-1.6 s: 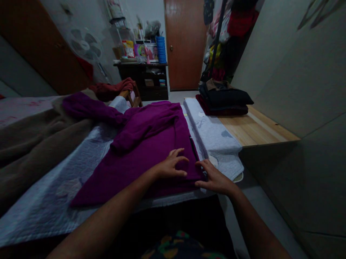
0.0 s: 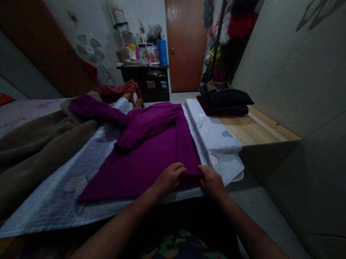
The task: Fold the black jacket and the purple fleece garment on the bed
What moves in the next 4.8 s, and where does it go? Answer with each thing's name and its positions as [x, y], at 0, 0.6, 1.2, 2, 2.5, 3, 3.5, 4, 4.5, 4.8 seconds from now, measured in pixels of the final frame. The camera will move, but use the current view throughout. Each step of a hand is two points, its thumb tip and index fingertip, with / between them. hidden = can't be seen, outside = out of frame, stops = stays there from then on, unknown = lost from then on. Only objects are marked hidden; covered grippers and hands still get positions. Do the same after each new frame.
purple fleece garment: [149, 140] [148, 141] [151, 140] [154, 137] [155, 137] [156, 137] [157, 137] stops
left hand: [177, 178]/[188, 171] [180, 162]/[178, 148] [141, 138]/[140, 133] [177, 139]/[177, 132] [178, 146]/[177, 138] [177, 145]/[175, 138] [175, 141]/[175, 141] [188, 150]/[188, 143] [204, 157]/[198, 144] [200, 149]/[195, 139]
right hand: [204, 178]/[197, 169] [198, 169]/[192, 161] [208, 162]/[208, 160] [212, 114]/[213, 107] [199, 124]/[202, 120] [203, 132]/[204, 129] [203, 141]/[203, 130] [208, 146]/[207, 132] [211, 154]/[209, 147] [212, 155]/[211, 154]

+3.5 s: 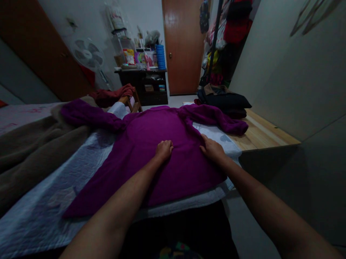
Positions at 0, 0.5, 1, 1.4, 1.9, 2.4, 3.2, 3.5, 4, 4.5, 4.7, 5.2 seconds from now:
left hand: [172, 147]/[172, 147] [185, 156]/[185, 149] [202, 163]/[196, 149] [198, 155]/[193, 144] [206, 172]/[205, 161] [199, 159]/[195, 148] [212, 182]/[204, 159] [187, 158]/[189, 148] [167, 142]/[168, 138] [166, 144]/[162, 137] [165, 143]/[163, 138] [168, 145]/[168, 140]
right hand: [201, 147]/[201, 135] [206, 152]/[204, 137] [209, 161]/[207, 153] [210, 162]/[209, 161] [214, 161]/[214, 161] [215, 163]/[213, 163] [218, 166]/[217, 164] [192, 154]/[186, 148] [176, 158]/[180, 149] [175, 142]/[179, 137] [168, 136]/[170, 131] [170, 126]/[174, 122]

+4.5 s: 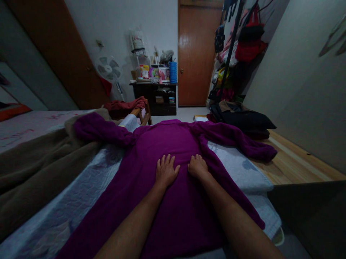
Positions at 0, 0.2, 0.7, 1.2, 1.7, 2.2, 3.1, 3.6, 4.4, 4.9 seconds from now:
left hand: [179, 166]/[174, 157] [177, 164]/[175, 157] [182, 168]/[181, 162] [184, 171]/[181, 160] [184, 172]/[181, 160] [183, 170]/[180, 159] [178, 166]/[173, 156] [137, 155]/[136, 150] [129, 154]/[131, 155] [144, 152]/[139, 149]
right hand: [188, 164]/[193, 157] [181, 156]/[182, 150] [181, 143]/[186, 138] [190, 138]/[190, 138] [188, 140]/[190, 138] [187, 139]/[188, 136] [179, 146]/[182, 141] stops

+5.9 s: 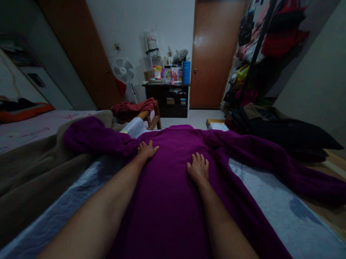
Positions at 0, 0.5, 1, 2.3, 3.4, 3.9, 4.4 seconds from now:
purple fleece garment: [172, 178] [173, 176] [173, 177] [169, 173] [171, 170] stops
left hand: [158, 146]/[150, 141] [168, 143]/[161, 137] [180, 150]/[176, 144] [188, 163]/[183, 153] stops

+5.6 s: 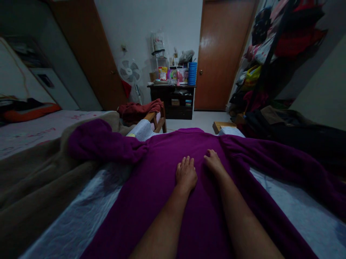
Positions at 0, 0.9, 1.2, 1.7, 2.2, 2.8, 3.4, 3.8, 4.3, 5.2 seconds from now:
purple fleece garment: [182, 182] [183, 182] [184, 181] [184, 180] [183, 180] [184, 180] [182, 184] [182, 184] [182, 184] [182, 194]
left hand: [194, 168]/[193, 159] [180, 149]/[179, 141] [169, 136]/[166, 130] [169, 134]/[164, 133] [164, 132]/[164, 133] [184, 141]/[177, 135] [188, 153]/[184, 147] [188, 187]/[187, 172] [191, 204]/[188, 185] [119, 203]/[117, 189]
right hand: [206, 156]/[207, 151] [200, 161]/[203, 153] [200, 161]/[203, 153] [199, 161]/[203, 154] [199, 161]/[202, 153] [199, 161]/[202, 153] [200, 160]/[205, 153] [202, 160]/[206, 153] [196, 180]/[196, 168] [200, 227]/[199, 203]

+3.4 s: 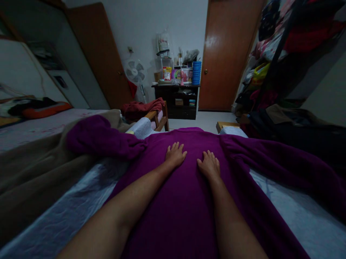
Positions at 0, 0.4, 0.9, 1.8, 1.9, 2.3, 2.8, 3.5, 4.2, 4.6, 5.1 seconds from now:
purple fleece garment: [182, 181] [182, 181] [182, 181] [178, 193] [178, 195] [180, 197] [177, 217] [172, 219] [172, 215] [174, 209] [176, 210]
left hand: [186, 152]/[183, 145] [183, 186]/[183, 172] [184, 204]/[183, 184] [111, 197]/[111, 184] [113, 204]/[111, 187] [89, 258]/[109, 213] outside/[143, 241] outside outside outside outside
right hand: [198, 159]/[204, 152] [199, 160]/[204, 152] [191, 179]/[193, 168] [191, 229]/[192, 203] [191, 228]/[192, 203] [193, 226]/[196, 203] outside/[188, 236] outside/[197, 258] outside outside outside

